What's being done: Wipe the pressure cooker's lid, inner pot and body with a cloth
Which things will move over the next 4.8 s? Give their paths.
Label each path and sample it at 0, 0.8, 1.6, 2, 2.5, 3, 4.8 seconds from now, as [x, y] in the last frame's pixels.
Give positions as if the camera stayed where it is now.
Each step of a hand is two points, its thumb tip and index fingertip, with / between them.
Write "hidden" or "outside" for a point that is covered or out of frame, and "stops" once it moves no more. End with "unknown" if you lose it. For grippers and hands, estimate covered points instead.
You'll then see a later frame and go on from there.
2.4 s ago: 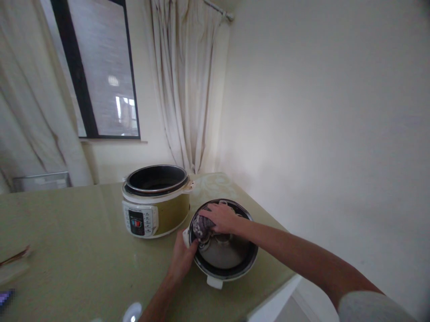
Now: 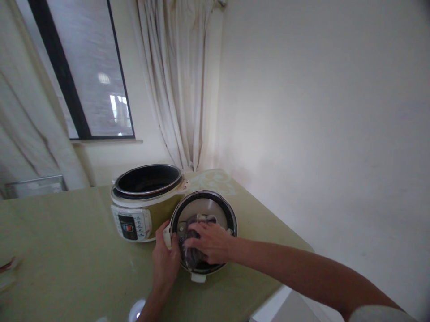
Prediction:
gray-purple patterned cloth: [200, 240] [205, 207] [199, 233] [216, 221] [201, 207] [205, 233] [225, 232]
right hand: [197, 257]/[184, 243] [202, 214]/[196, 215] [202, 246]/[190, 238] [218, 229]/[214, 227] [200, 211]/[195, 208] [206, 251]/[197, 242] [211, 239]/[208, 234]

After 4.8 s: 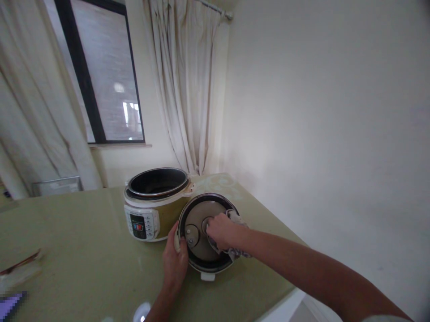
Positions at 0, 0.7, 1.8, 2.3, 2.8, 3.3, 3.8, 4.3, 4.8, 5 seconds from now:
gray-purple patterned cloth: [230, 236] [229, 232] [229, 253] [208, 226] [218, 242] [208, 223] [218, 231] [213, 241] [215, 218] [210, 227]
left hand: [181, 236]/[178, 223] [182, 236]/[179, 223] [185, 235]/[182, 223] [183, 236]/[179, 223] [225, 259]/[230, 235] [211, 223]/[210, 213] [228, 238]/[232, 224] [217, 261]/[222, 242] [222, 220]/[224, 209] [213, 227]/[213, 214]
right hand: [215, 243]/[213, 237] [212, 237]/[210, 233] [206, 247]/[206, 240] [204, 216]/[211, 194] [237, 211]/[228, 208] [239, 214]/[232, 210] [240, 215]/[232, 213] stops

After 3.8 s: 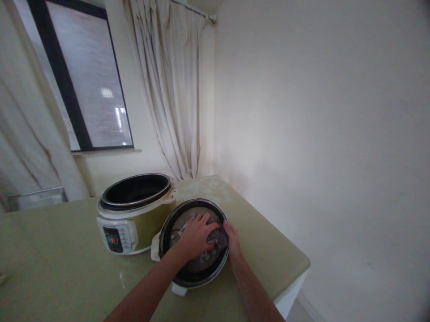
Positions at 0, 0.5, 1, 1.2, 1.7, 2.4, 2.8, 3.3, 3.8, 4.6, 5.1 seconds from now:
gray-purple patterned cloth: [203, 238] [197, 249] [200, 223] [195, 233] [210, 237] [199, 254] [197, 224] [204, 246] [193, 238] [197, 223] [223, 223]
left hand: [212, 244]/[218, 229] [201, 270]/[207, 249] [207, 226]/[210, 214] [197, 233]/[199, 220] [218, 243]/[221, 229] [209, 271]/[213, 252] [203, 223]/[204, 211] [216, 261]/[217, 244] [197, 237]/[198, 222] [202, 221]/[202, 211] [228, 224]/[227, 215]
right hand: [224, 220]/[218, 217] [224, 221]/[218, 218] [224, 220]/[218, 217] [223, 220]/[218, 218] [226, 220]/[219, 219] [224, 219]/[216, 217] [224, 221]/[218, 218] [224, 220]/[218, 219] [224, 220]/[217, 219] [224, 220]/[218, 216] [236, 222]/[219, 219]

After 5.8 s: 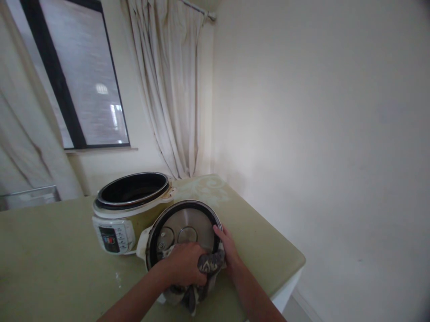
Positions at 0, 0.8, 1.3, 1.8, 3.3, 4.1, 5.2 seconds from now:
round pressure cooker lid: [185, 247] [179, 257] [180, 260] hidden [191, 250] [202, 241] [202, 234]
gray-purple patterned cloth: [198, 275] [178, 221] [208, 244] [191, 275] [199, 248] [201, 236] [199, 239]
left hand: [202, 280]/[203, 266] [180, 222]/[184, 208] [211, 243]/[214, 231] [193, 282]/[196, 265] [193, 243]/[195, 222] [178, 235]/[160, 225] [175, 236]/[174, 231]
right hand: [216, 224]/[211, 223] [210, 231]/[209, 223] [228, 229]/[211, 230] unknown

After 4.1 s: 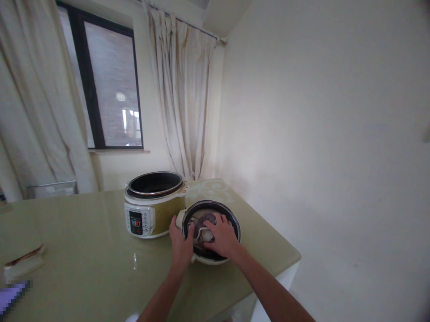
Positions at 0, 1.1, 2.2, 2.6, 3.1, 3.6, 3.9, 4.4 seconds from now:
gray-purple patterned cloth: [209, 228] [207, 232] [217, 206] [217, 226] [214, 207] [221, 220] [213, 230] [212, 200]
left hand: [190, 225]/[175, 216] [186, 228]/[185, 224] [187, 227]/[185, 223] [186, 227]/[182, 222] [188, 227]/[183, 221] stops
right hand: [202, 248]/[203, 225] [205, 247]/[202, 232] [205, 212]/[201, 209] [205, 235]/[202, 225] [204, 209]/[201, 204] [211, 222]/[209, 220] [204, 230]/[203, 228] [203, 208]/[199, 207]

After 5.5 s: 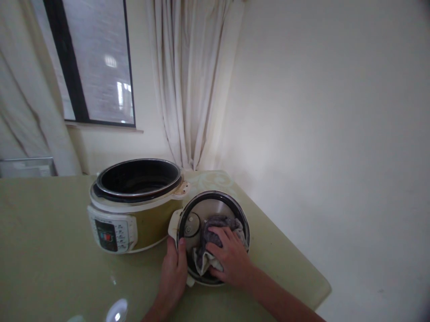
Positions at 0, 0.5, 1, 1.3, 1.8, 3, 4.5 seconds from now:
gray-purple patterned cloth: [216, 241] [211, 224] [215, 227] [211, 232] [209, 213] [219, 255] [216, 257]
right hand: [207, 269]/[205, 248] [195, 245]/[192, 214] [209, 245]/[207, 215] [196, 261]/[193, 227] [203, 224]/[197, 223] [217, 270]/[208, 256] [210, 277]/[204, 265]

